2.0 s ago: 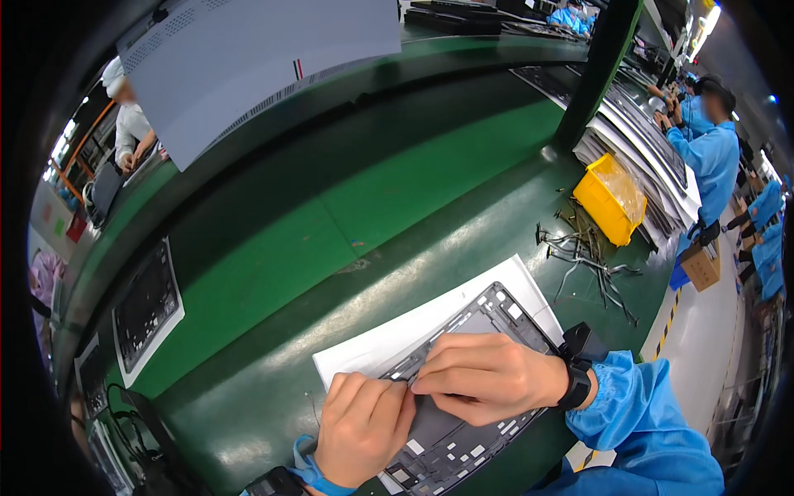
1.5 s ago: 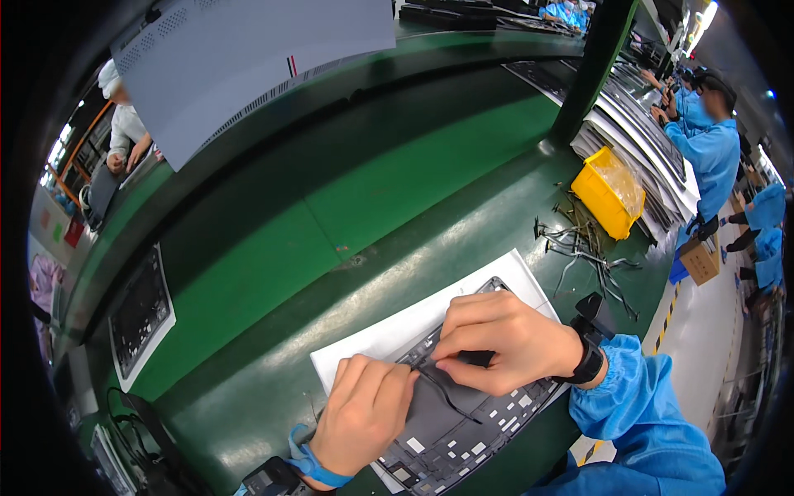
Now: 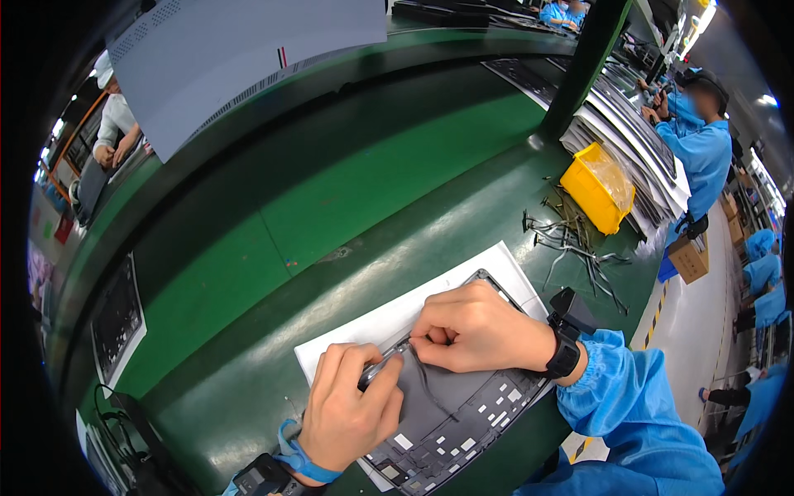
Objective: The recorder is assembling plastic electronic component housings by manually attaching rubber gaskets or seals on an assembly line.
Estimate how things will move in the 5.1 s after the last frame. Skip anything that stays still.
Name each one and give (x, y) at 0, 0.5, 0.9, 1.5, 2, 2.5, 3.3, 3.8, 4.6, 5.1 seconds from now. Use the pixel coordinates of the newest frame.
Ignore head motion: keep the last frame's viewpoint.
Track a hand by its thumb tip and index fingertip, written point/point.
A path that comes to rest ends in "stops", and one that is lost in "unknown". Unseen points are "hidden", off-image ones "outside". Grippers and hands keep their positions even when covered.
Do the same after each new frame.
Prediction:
dark tablet housing on white sheet: (444, 392) (452, 377) (453, 372) (450, 369) (530, 339) (533, 300) (446, 369) (521, 361) (565, 344) (445, 79)
left hand: (380, 386)/(399, 360) (381, 384)/(402, 356) (379, 381)/(401, 346) (379, 382)/(399, 349) (379, 348)/(382, 337) (380, 350)/(383, 342) (394, 345)/(384, 350) (360, 344)/(347, 317) (316, 315)/(314, 310) (182, 216)/(180, 216)
right hand: (423, 341)/(428, 339) (417, 337)/(432, 334) (425, 336)/(437, 333) (417, 338)/(433, 333) (414, 334)/(432, 329) (420, 326)/(426, 323) (418, 332)/(427, 325) (452, 267)/(452, 272) (447, 248)/(452, 258) (438, 260)/(454, 273)

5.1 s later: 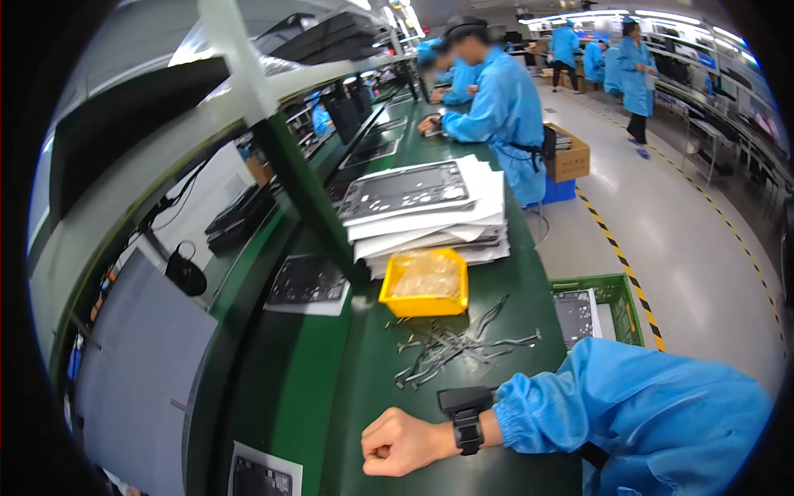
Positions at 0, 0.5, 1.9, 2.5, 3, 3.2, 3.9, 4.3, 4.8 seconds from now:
dark tablet housing on white sheet: (306, 279) (306, 279) (298, 302) (300, 307) (297, 317) (298, 319) (279, 360) (283, 439) outside
left hand: outside (222, 488)/(219, 490) (303, 329)/(302, 341) (294, 331)/(288, 350) (288, 343)/(280, 361) (285, 349)/(277, 366) (254, 387)/(242, 391) (282, 467)/(277, 464) outside
right hand: (366, 460)/(383, 456) (368, 464)/(390, 459) (413, 318)/(420, 321) (411, 315)/(416, 317) (405, 318)/(411, 321) (403, 320)/(409, 322) (405, 352)/(397, 339) (396, 338)/(389, 333) (377, 318)/(370, 312)

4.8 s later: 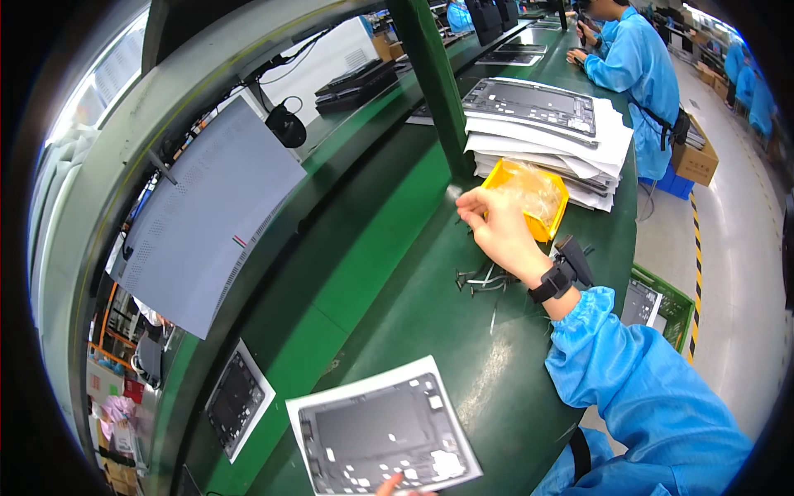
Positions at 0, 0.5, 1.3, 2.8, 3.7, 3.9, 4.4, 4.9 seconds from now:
dark tablet housing on white sheet: (378, 434) (431, 430) (420, 444) (439, 431) (446, 429) (446, 428) (447, 426) (449, 421)
thin black flexible strip: (465, 213) (439, 274) (386, 385) (427, 419) stops
left hand: (419, 495)/(405, 477) outside/(466, 481) (393, 395)/(382, 387) (408, 408)/(404, 406) (398, 414)/(405, 400) (401, 415)/(410, 401) (400, 413)/(408, 396) (409, 398)/(402, 394)
right hand: (464, 213)/(459, 203) (440, 228)/(440, 220) (398, 389)/(383, 387) (425, 394)/(422, 391) (431, 391)/(436, 384) (430, 389)/(435, 382) (424, 380)/(427, 368) (422, 380)/(424, 373)

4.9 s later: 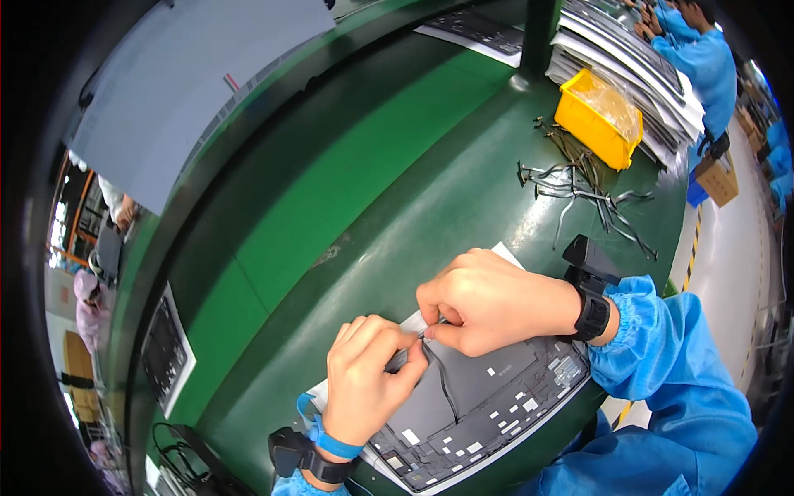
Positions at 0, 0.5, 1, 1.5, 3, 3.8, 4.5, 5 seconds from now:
dark tablet housing on white sheet: (465, 387) (465, 390) (465, 390) (465, 394) (468, 401) (464, 400) (457, 368) (284, 238)
thin black flexible strip: (443, 381) (428, 385) (432, 382) (434, 386) (435, 390) (437, 396) (431, 371) (431, 371)
left hand: (412, 348)/(407, 343) (401, 345)/(395, 340) (406, 349)/(400, 342) (402, 350)/(399, 342) (396, 366)/(391, 352) (398, 360)/(390, 358) (362, 357)/(347, 356) (222, 239)/(216, 238)
right hand: (438, 325)/(442, 316) (441, 320)/(433, 318) (443, 325)/(445, 321) (441, 324)/(442, 321) (441, 338)/(440, 334) (430, 349)/(441, 335) (429, 246)/(447, 252) unknown

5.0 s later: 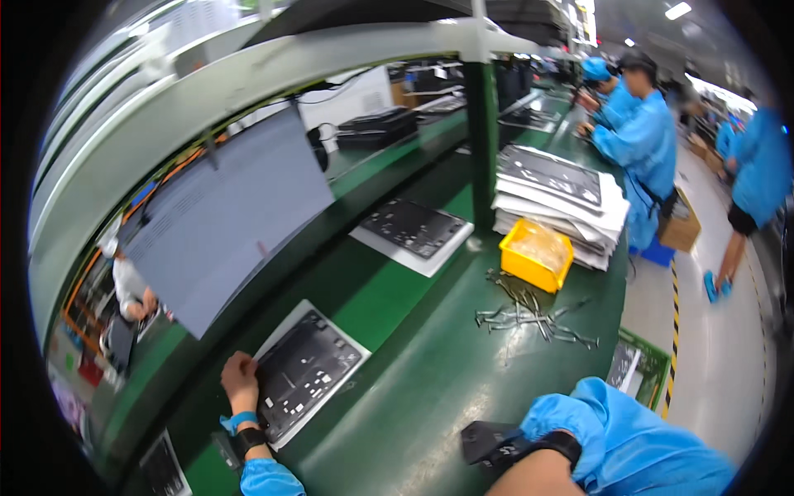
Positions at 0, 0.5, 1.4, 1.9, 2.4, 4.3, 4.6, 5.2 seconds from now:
dark tablet housing on white sheet: (301, 372) (269, 362) (255, 393) stops
dark tablet housing on white sheet: (413, 228) (413, 228) (392, 242) (384, 255) (344, 358) (423, 436) (454, 434) (458, 451)
thin black flexible strip: hidden hidden hidden hidden hidden (479, 365) (451, 409) (447, 440)
left hand: (249, 368)/(244, 366) (222, 346)/(219, 346) (386, 260)/(371, 278) (373, 270)/(368, 276) (330, 389)/(322, 382) outside (390, 408)/(389, 406) (396, 437)/(393, 447)

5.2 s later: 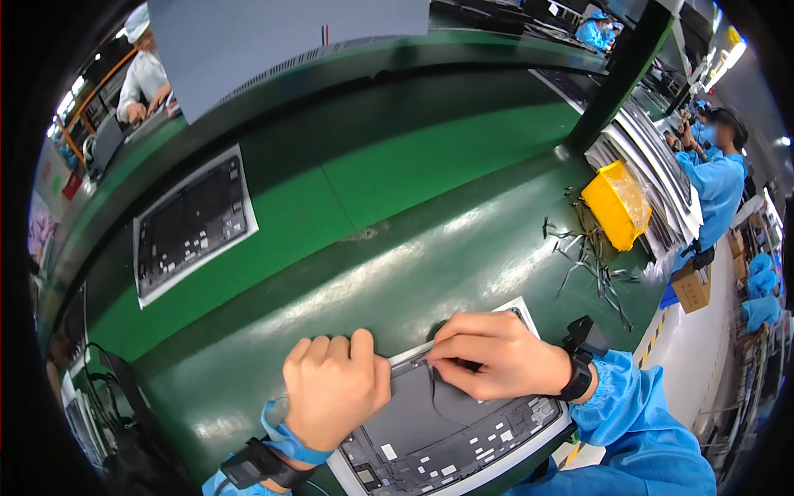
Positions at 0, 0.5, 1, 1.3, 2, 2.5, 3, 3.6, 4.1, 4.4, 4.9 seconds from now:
dark tablet housing on white sheet: (444, 415) (438, 410) (442, 405) (449, 402) (454, 402) (465, 394) (461, 392) (460, 398) (454, 390) (468, 386) (468, 394)
left hand: (361, 353)/(352, 368) (380, 381)/(365, 384) (395, 393)/(408, 366) (395, 387)/(408, 361) (386, 381)/(409, 359) (402, 364)/(400, 355) (403, 361)/(400, 362) (402, 362)/(398, 351) (359, 372)/(348, 362) (355, 361)/(353, 358) (373, 373)/(370, 360)
right hand: (441, 364)/(438, 359) (444, 360)/(443, 353) (442, 358)/(437, 351) (446, 351)/(448, 344) (440, 349)/(453, 340) (438, 353)/(458, 346) (434, 351)/(446, 342) (443, 348)/(459, 344) (484, 262)/(489, 264) (475, 262)/(484, 261) (468, 266)/(478, 269)

